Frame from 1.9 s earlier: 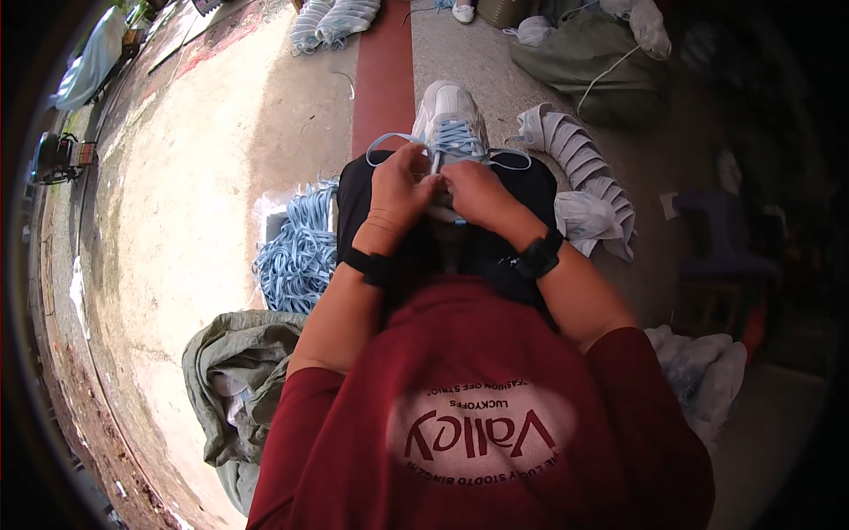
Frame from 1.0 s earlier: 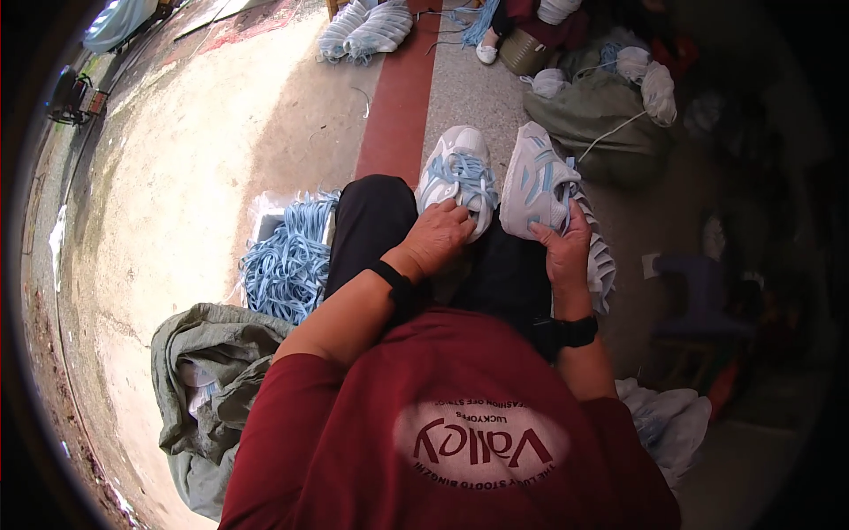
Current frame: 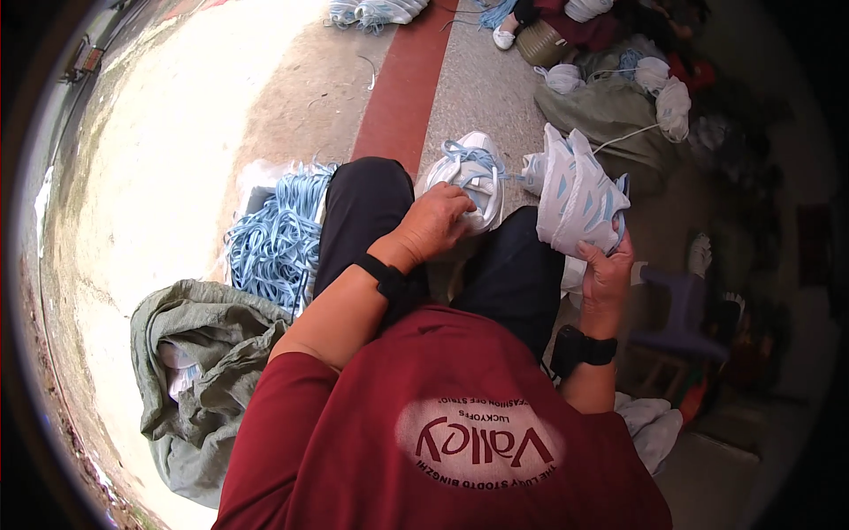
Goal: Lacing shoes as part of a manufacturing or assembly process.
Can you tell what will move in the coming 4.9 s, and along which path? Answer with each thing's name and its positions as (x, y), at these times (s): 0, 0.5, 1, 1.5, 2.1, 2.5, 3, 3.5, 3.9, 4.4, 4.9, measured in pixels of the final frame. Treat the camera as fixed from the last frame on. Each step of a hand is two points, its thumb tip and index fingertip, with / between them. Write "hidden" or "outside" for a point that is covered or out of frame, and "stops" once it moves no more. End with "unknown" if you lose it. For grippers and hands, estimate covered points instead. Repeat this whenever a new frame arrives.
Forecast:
stack of white shoe uppers with blue laces: (578, 196) (503, 184) (584, 220) (610, 348) (526, 368) (548, 394) (534, 365) (525, 359) hidden hidden hidden
left hand: (461, 211)/(469, 203) (419, 166)/(424, 175) (451, 165)/(463, 165) (455, 194)/(464, 168) (455, 188)/(453, 166) (458, 189)/(457, 166) (456, 194)/(454, 172) (458, 192)/(461, 169) (480, 207)/(473, 186) (478, 200)/(474, 185) (475, 200)/(469, 187)
right hand: (582, 243)/(603, 212) (425, 240)/(444, 223) (492, 258)/(501, 239) (562, 348)/(573, 344) (480, 372)/(487, 372) (510, 390)/(516, 388) (495, 369)/(498, 369) (484, 368)/(493, 367) (525, 358)/(527, 355) (536, 298)/(539, 300) (519, 273)/(519, 287)

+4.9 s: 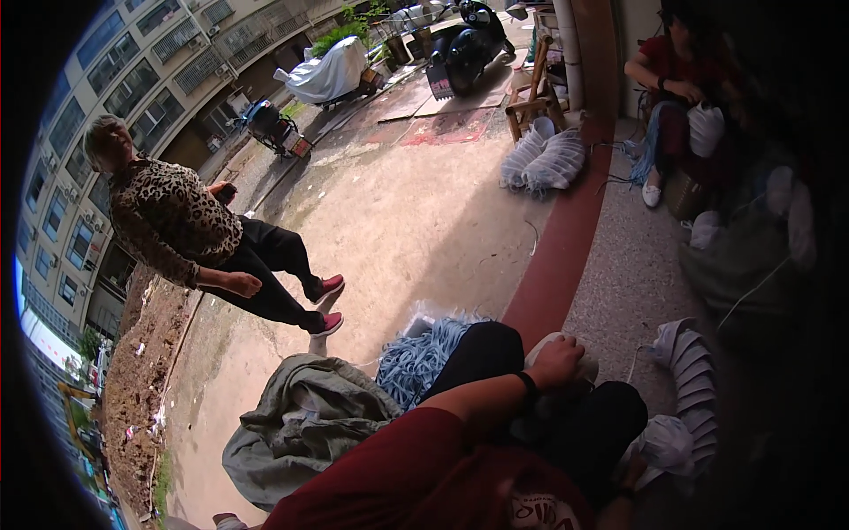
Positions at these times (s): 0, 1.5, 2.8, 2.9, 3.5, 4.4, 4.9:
stack of unlaced white shoe uppers: hidden (611, 457) (613, 456) (613, 457) (625, 445) (695, 385) (672, 416)
left hand: (580, 369)/(577, 357) (561, 356)/(560, 349) (558, 355)/(556, 347) (558, 355)/(555, 348) (557, 356)/(556, 349) (566, 360)/(571, 343) (598, 392)/(636, 343)
right hand: (633, 447)/(630, 460) (586, 486)/(593, 492) (598, 492)/(595, 490) (599, 491)/(594, 489) (607, 476)/(607, 488) (694, 400)/(698, 397) (712, 433)/(717, 406)

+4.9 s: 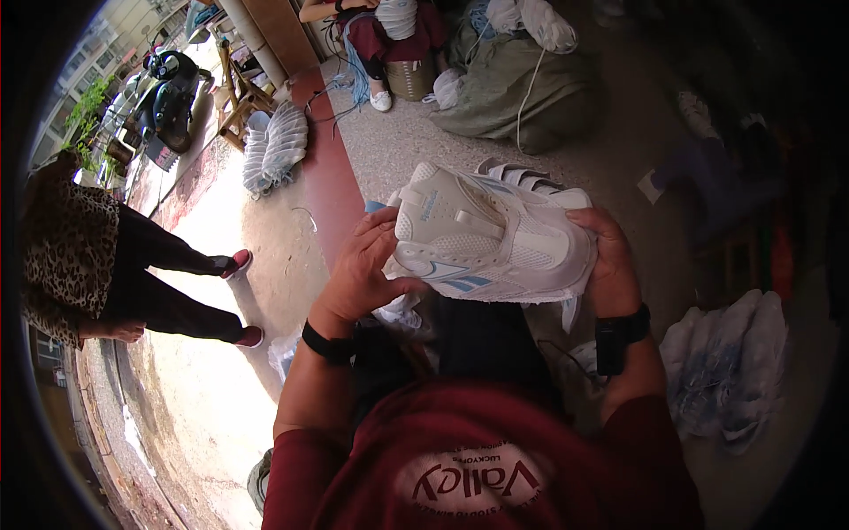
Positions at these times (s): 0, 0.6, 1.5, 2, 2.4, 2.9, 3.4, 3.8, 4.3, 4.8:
stack of unlaced white shoe uppers: (491, 238) (484, 256) (446, 268) (381, 200) (334, 152) (207, 183) (337, 251) (316, 266) (195, 297) (290, 308)
single unlaced white shoe upper: hidden hidden hidden (510, 267) (478, 242) (510, 217) (484, 307) (480, 307) (404, 274) (392, 267)
white tie string: hidden hidden hidden (402, 272) (305, 389) (272, 284) (370, 284) (354, 291) (280, 346) (304, 344)
left hand: (426, 282)/(411, 216) (459, 336)/(449, 278) (440, 339)/(435, 290) (313, 315)/(312, 247) (293, 352)/(260, 225) (213, 370)/(191, 274) (309, 337)/(307, 279) (291, 321)/(301, 280) (215, 397)/(195, 344) (332, 365)/(322, 335)
right hand: (572, 214)/(554, 192) (597, 221)/(534, 207) (470, 305)/(459, 255) (557, 202)/(530, 198) (500, 269)/(522, 235) (551, 211)/(545, 198) (486, 258)/(471, 243) (498, 356)/(509, 322) (431, 322)/(418, 310) (419, 306)/(406, 299)

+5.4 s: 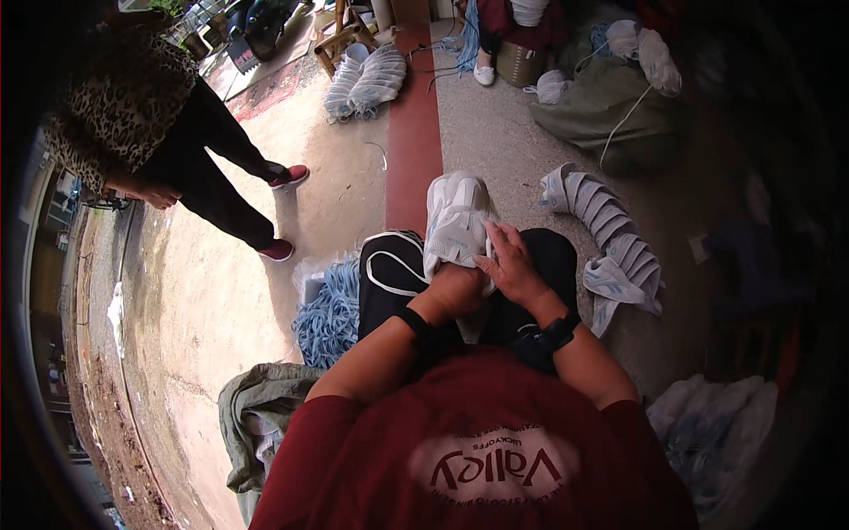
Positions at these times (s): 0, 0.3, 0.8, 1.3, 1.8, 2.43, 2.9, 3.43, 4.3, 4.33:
stack of unlaced white shoe uppers: (459, 225) (461, 229) (456, 240) (454, 241) (463, 238) (474, 262) (464, 240) (458, 234) (459, 222) (459, 221)
white tie string: (394, 269) (394, 269) (399, 264) (452, 347) (145, 286) (445, 316) (610, 149) hidden hidden hidden
left hand: (479, 290)/(481, 275) (474, 301)/(484, 275) (431, 290)/(426, 282) (457, 395)/(427, 397) unknown
right hand: (478, 253)/(486, 221) (488, 248)/(491, 220) (492, 244)/(494, 224) (452, 304)/(455, 305) (453, 279)/(462, 284) (486, 354)/(462, 338) (620, 136)/(633, 105) (473, 270)/(455, 236) (491, 277)/(499, 223) (491, 278)/(499, 224)

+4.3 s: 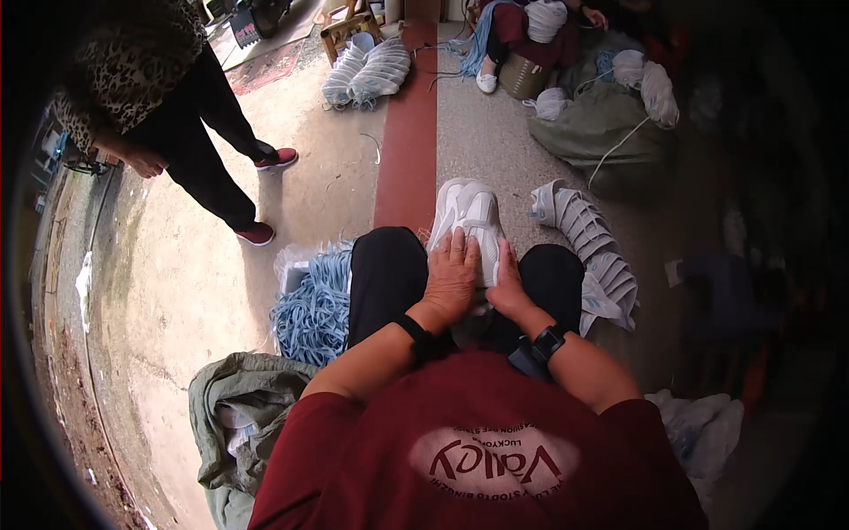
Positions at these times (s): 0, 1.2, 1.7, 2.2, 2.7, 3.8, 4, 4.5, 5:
stack of unlaced white shoe uppers: (467, 231) (472, 232) (471, 231) (472, 249) stops
light blue shoelace: hidden hidden hidden hidden hidden hidden (324, 298) (268, 244) (414, 292)
left hand: (474, 277)/(473, 238) (467, 277)/(471, 244) (475, 258)/(461, 231) (379, 259)/(382, 247) (349, 295)/(351, 295) (347, 308)/(346, 312) (319, 285)/(319, 287) (261, 265)/(271, 249) (210, 280)/(217, 278)
right hand: (490, 289)/(504, 238) (483, 291)/(499, 245) (481, 283)/(501, 239) (528, 260)/(540, 237) (536, 257)/(546, 237) (549, 260)/(554, 241) (550, 262)/(556, 242) (386, 306)/(361, 242) (547, 304)/(546, 312)

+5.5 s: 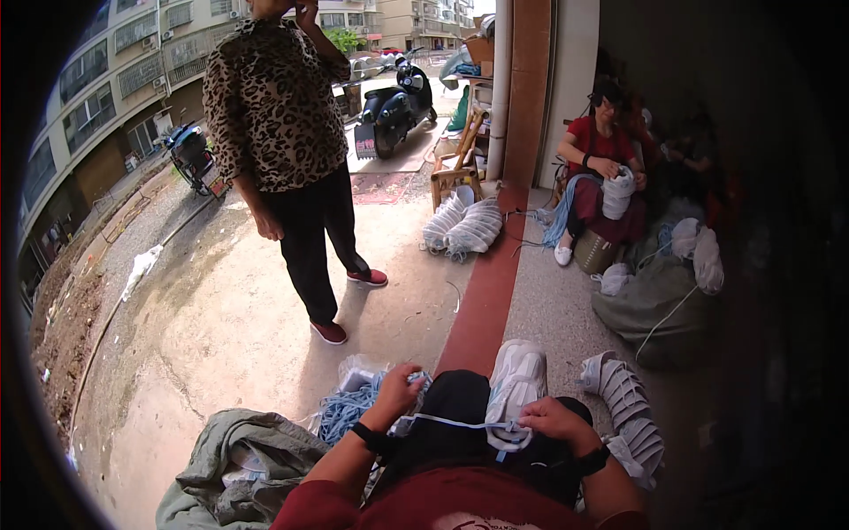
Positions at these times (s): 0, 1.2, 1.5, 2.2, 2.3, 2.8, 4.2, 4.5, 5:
light blue shoelace: (458, 423) (438, 403) (440, 408) (434, 403) (434, 405) (517, 378) (521, 379) (515, 378) (500, 374)
left hand: (418, 384)/(413, 372) (512, 375)/(513, 381) (515, 384)/(515, 388) (505, 381)/(505, 387) (505, 384)/(504, 390) (511, 380)/(507, 383) (511, 382)/(510, 377) (499, 383)/(500, 377) (456, 360)/(455, 358)
right hand: (521, 423)/(523, 427) (525, 397)/(541, 389) (528, 400)/(542, 391) (522, 390)/(533, 389) (521, 391)/(532, 392) (522, 385)/(532, 386) (537, 389)/(538, 385) (533, 385)/(535, 383) (554, 380)/(553, 380)

